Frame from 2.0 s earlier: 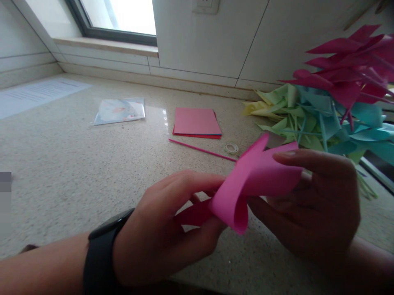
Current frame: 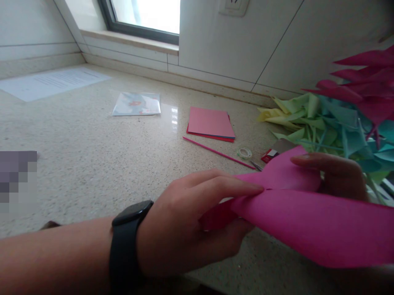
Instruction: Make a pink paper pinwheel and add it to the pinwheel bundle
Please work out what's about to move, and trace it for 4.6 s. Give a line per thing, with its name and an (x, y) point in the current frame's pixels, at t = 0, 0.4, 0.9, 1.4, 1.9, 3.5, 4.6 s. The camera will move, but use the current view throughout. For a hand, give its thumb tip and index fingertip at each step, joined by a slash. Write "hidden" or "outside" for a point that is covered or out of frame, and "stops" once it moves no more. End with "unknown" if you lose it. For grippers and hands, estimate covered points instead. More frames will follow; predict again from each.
pink paper pinwheel: (266, 197) (262, 195) (251, 190) (236, 182) (243, 211) (270, 238) (255, 235)
left hand: (247, 227)/(268, 197) (246, 230)/(258, 194) (240, 223)/(248, 199) (249, 209)/(238, 195) (234, 215)/(245, 213) (239, 241)/(263, 227) (229, 227)/(264, 218)

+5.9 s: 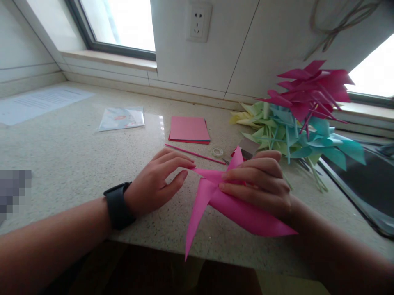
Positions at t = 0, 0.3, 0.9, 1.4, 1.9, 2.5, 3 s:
pink paper pinwheel: (217, 186) (222, 188) (233, 224) (243, 199) (249, 176) (251, 175) hidden
thin pink stick: (195, 154) (195, 154) (199, 154) (208, 157) (200, 160) (200, 155) (196, 151)
left hand: (186, 173)/(195, 169) (179, 162)/(187, 155) (195, 153)/(199, 150) (197, 157)/(202, 156) (201, 156)/(206, 155) (203, 148)/(198, 140) (198, 145)/(198, 136)
right hand: (234, 189)/(223, 188) (244, 198)/(230, 196) (272, 251)/(234, 241) (288, 221)/(248, 212) (290, 194)/(255, 187) (289, 192)/(255, 186) unknown

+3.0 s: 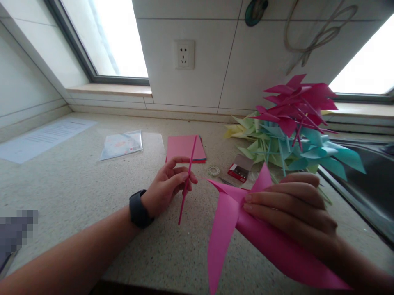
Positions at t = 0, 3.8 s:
thin pink stick: (188, 179) (224, 202)
left hand: (189, 174)/(189, 163) (215, 225)/(227, 211)

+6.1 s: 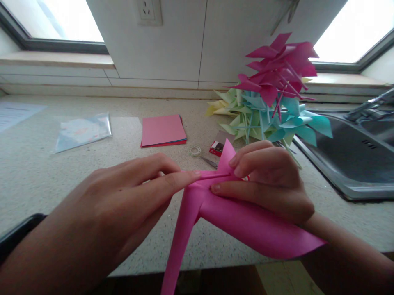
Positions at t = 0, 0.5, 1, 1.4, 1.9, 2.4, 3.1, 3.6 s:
left hand: (180, 199)/(201, 183) (181, 203)/(205, 185) (180, 204)/(204, 196) (179, 200)/(205, 195) (183, 205)/(204, 191) (182, 203)/(201, 196) (184, 200)/(199, 192) (184, 204)/(199, 191)
right hand: (219, 184)/(221, 187) (219, 183)/(214, 185) (218, 186)/(209, 185) (215, 186)/(207, 184) (217, 186)/(207, 187) (216, 190)/(206, 187) stops

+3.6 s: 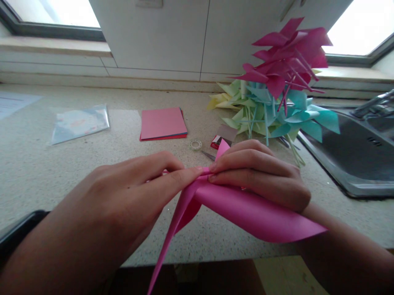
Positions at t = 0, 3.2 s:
pink paper pinwheel: (203, 182) (208, 190)
thin pink stick: (202, 174) (134, 187)
left hand: (188, 200)/(203, 186) (184, 210)/(209, 204)
right hand: (219, 184)/(208, 183) (230, 196)/(231, 203)

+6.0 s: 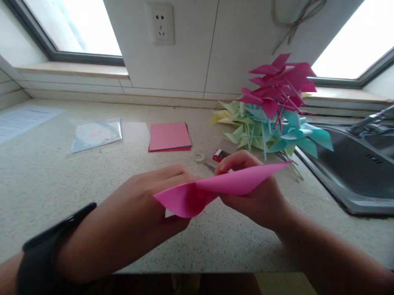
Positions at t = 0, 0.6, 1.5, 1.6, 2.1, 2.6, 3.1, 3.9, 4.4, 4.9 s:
pink paper pinwheel: (200, 189) (202, 181) (211, 179) (210, 178) (194, 194) (186, 253) (188, 238) (189, 231) (186, 230) (181, 222)
thin pink stick: hidden (174, 191) (188, 192) (176, 208) (181, 275) outside outside outside outside outside
left hand: (194, 206)/(200, 203) (198, 202)/(195, 201) (188, 203)/(195, 204) (191, 207)/(196, 202) (197, 256)/(195, 231) outside outside outside outside outside
right hand: (216, 192)/(223, 175) (209, 184)/(204, 178) (219, 173)/(215, 169) (228, 159)/(220, 158) (282, 199)/(271, 205) outside outside outside outside outside

